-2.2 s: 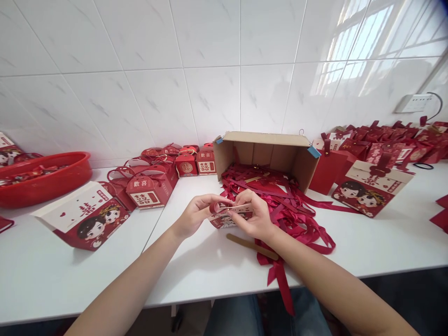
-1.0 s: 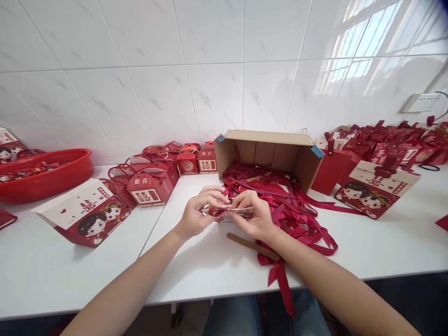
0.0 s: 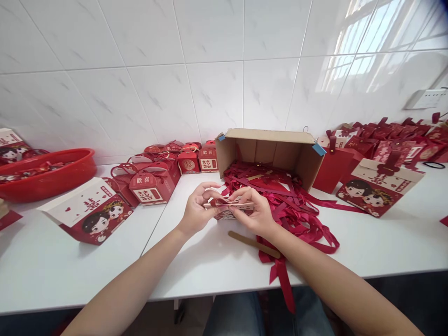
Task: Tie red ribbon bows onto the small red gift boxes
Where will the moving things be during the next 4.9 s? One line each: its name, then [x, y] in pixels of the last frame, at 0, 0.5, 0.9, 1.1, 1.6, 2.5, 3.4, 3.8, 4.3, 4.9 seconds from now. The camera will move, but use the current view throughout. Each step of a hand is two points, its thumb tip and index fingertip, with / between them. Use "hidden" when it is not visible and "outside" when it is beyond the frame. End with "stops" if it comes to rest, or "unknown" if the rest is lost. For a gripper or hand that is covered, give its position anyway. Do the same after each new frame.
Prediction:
red and cream cartoon couple gift box: [230, 209] [230, 210] [235, 205] [235, 203] [240, 185] [379, 181] stops
red and cream cartoon couple gift box: [91, 213] [91, 213] [91, 213] [91, 213] [91, 213] [91, 213] [91, 213] [91, 213] [73, 213] [202, 184]
left hand: [229, 208]/[218, 188] [229, 208]/[218, 190] [234, 210]/[227, 191] [235, 209]/[230, 196] [224, 202]/[217, 183] [229, 203]/[222, 187] [218, 207]/[217, 190] [191, 198]/[189, 184] [86, 194]/[27, 200] [196, 177]/[179, 158]
right hand: [231, 208]/[242, 207] [231, 208]/[244, 209] [236, 195]/[247, 192] [236, 194]/[246, 183] [254, 183]/[254, 178] [372, 181]/[402, 174] [251, 193]/[252, 185] stops

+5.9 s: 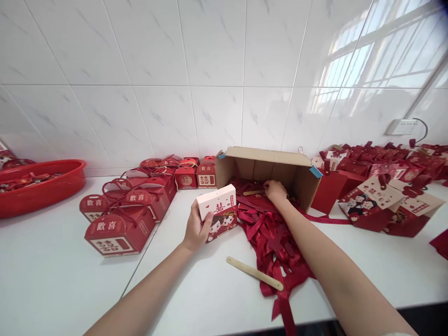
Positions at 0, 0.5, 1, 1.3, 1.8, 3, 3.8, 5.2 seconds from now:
dark red handle strap: hidden [267, 181] [247, 196] [239, 200] [261, 300] [276, 294] [226, 252] [259, 210]
left hand: [210, 212]/[203, 198] [212, 214]/[196, 197] [214, 217]/[198, 203] [217, 222]/[211, 212] [236, 246]/[242, 240] [238, 250]/[239, 252] [240, 230]/[239, 244] [214, 208]/[193, 184]
right hand: [263, 185]/[264, 184] [268, 192]/[268, 194] [253, 210]/[255, 206] [249, 223]/[247, 218] [249, 255]/[244, 249] [248, 259]/[244, 255] [243, 230]/[237, 233] [264, 201]/[264, 197]

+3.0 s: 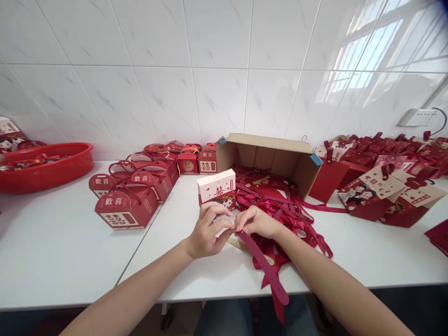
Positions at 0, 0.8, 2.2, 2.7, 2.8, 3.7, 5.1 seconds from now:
red and cream cartoon couple gift box: [218, 189] [218, 189] [218, 195] [231, 201] stops
dark red handle strap: [263, 264] [221, 229] [255, 193] [225, 244] [225, 245] [225, 246] [207, 195]
left hand: [232, 227]/[233, 229] [234, 210]/[234, 223] [211, 189]/[192, 166] [227, 211]/[231, 201] [226, 212]/[231, 206] [226, 210]/[228, 209] [217, 207]/[212, 203]
right hand: [240, 235]/[237, 231] [238, 210]/[232, 213] [260, 185]/[260, 182] [237, 213]/[235, 211] [237, 213]/[234, 213] [236, 212]/[232, 213] [235, 214]/[242, 216]

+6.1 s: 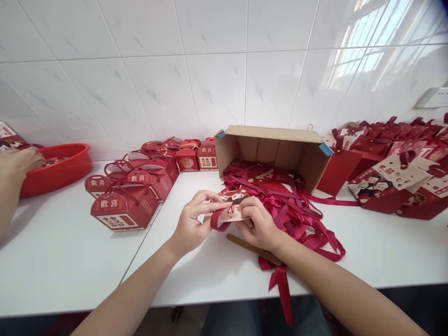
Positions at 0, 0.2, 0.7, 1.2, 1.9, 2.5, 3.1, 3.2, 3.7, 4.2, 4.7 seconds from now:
red and cream cartoon couple gift box: [230, 206] [231, 206] [232, 206] [230, 209] [231, 203] [226, 204] [227, 206] [228, 205] [313, 202] [371, 190] [398, 182]
dark red handle strap: [218, 219] [218, 219] [220, 219] [225, 226] [222, 222] [219, 218] [220, 224] [219, 225] [381, 176] [402, 161] [419, 157]
left hand: [222, 212]/[232, 205] [225, 212]/[236, 207] [227, 216]/[237, 213] [228, 225]/[230, 222] [225, 222]/[231, 219] [223, 218]/[220, 205] [222, 220]/[218, 208] [222, 219]/[219, 208] [212, 200]/[209, 195] [219, 200]/[215, 192] [219, 200]/[217, 192]
right hand: [236, 219]/[240, 220] [236, 219]/[241, 220] [236, 218]/[242, 220] [238, 218]/[240, 214] [239, 217]/[233, 217] [237, 218]/[230, 210] [236, 221]/[229, 224] [237, 221]/[229, 225] [364, 194]/[379, 185] [400, 177]/[426, 170] [393, 192]/[421, 193]

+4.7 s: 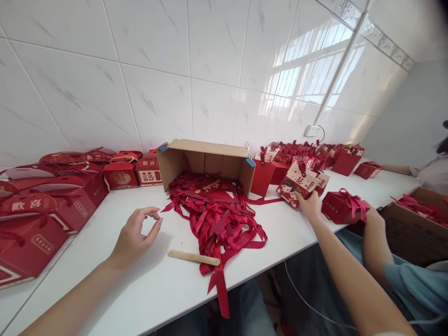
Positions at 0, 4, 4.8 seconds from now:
red and cream cartoon couple gift box: [298, 186] [307, 192] [307, 192]
red gift box with cord handles: [28, 247] [28, 247] [114, 272]
left hand: [160, 219]/[157, 211] outside [77, 301]/[21, 239]

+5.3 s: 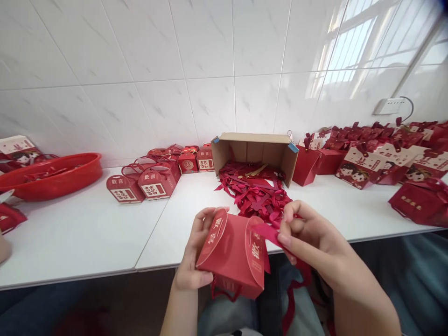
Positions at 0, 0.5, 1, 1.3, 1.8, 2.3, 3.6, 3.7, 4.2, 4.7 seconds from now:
red gift box with cord handles: [233, 254] [236, 262] [240, 268] [245, 269] [247, 269] [241, 244] [228, 226] [228, 226] [229, 228] [232, 229]
long red satin ribbon: [283, 243] [281, 254] [272, 263] [274, 268] [277, 267] [272, 238] [290, 236] [259, 233] [251, 231] [255, 235]
left hand: [213, 275]/[216, 212] [214, 285]/[217, 221] [219, 299]/[223, 226] [227, 302]/[228, 226] [237, 303]/[230, 226] [227, 273]/[219, 212] [211, 208]/[209, 205] [210, 207]/[207, 202] [210, 208]/[205, 201] [213, 211]/[206, 202]
right hand: [281, 230]/[285, 226] [282, 242]/[291, 238] [267, 250]/[273, 245] [263, 264]/[251, 240] [274, 272]/[265, 257] [272, 244]/[275, 240] [313, 157]/[298, 170] [261, 177]/[257, 186] [222, 198]/[228, 207] [224, 204]/[227, 210]

